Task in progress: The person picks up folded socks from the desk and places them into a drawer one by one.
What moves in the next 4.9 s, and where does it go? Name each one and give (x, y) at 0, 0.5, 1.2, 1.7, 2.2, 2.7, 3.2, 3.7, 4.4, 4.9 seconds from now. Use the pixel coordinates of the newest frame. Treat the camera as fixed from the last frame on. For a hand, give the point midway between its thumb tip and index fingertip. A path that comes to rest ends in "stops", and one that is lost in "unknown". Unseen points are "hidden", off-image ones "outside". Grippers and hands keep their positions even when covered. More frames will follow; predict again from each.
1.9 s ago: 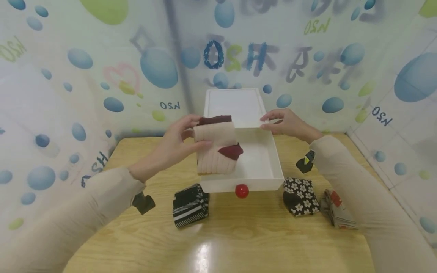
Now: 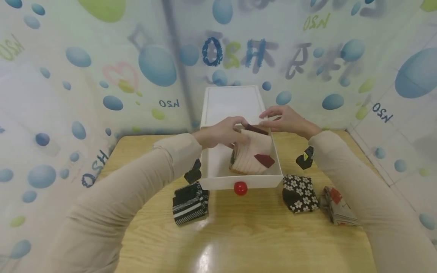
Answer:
left hand: (247, 135) (247, 138) (248, 141) (248, 141) (251, 139) (250, 134) (248, 114) (240, 110) (202, 123) (188, 147)

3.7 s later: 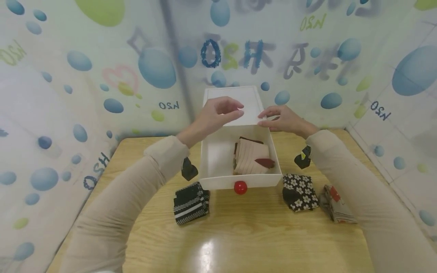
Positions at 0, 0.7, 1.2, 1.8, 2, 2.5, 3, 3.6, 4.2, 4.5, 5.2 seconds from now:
left hand: (238, 110) (201, 124) (187, 148) (187, 168) (187, 173) (189, 181) (190, 189) (189, 190) stops

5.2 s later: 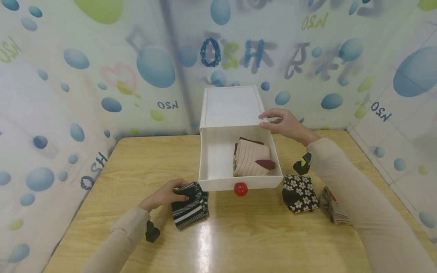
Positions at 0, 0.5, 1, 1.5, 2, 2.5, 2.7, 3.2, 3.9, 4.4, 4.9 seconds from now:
black and white striped folded socks: (190, 206) (189, 206) (188, 206) (184, 201) (173, 199) (159, 184) (158, 178) (170, 169) (202, 154) (213, 143) (216, 142)
left hand: (185, 193) (183, 194) (182, 195) (177, 190) (163, 186) (146, 174) (143, 168) (158, 155) (194, 135) (206, 127) (213, 127)

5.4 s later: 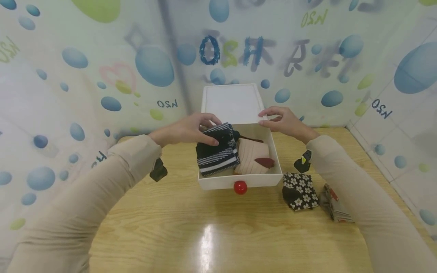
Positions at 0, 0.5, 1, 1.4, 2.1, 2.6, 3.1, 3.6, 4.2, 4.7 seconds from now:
left hand: (216, 135) (219, 142) (221, 144) (222, 143) (222, 142) (221, 141) (218, 137) (216, 132) (220, 156) (227, 186)

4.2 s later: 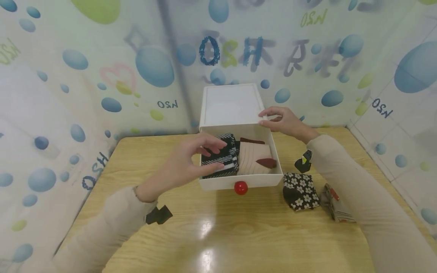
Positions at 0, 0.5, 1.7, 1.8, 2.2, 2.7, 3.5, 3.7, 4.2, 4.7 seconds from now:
white drawer with red knob: (241, 182) (241, 182) (241, 182) (241, 182) (241, 181) (241, 181) (242, 179) (241, 176) (240, 168) (239, 161)
left hand: (220, 157) (227, 187) (234, 194) (234, 194) (237, 192) (237, 192) (238, 188) (238, 185) (236, 176) (235, 169)

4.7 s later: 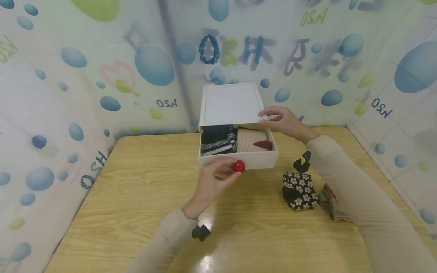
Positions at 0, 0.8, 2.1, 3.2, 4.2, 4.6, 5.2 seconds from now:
white drawer with red knob: (239, 161) (237, 150) (235, 137) stops
left hand: (235, 169) (234, 156) (232, 140) (231, 136) (208, 119) stops

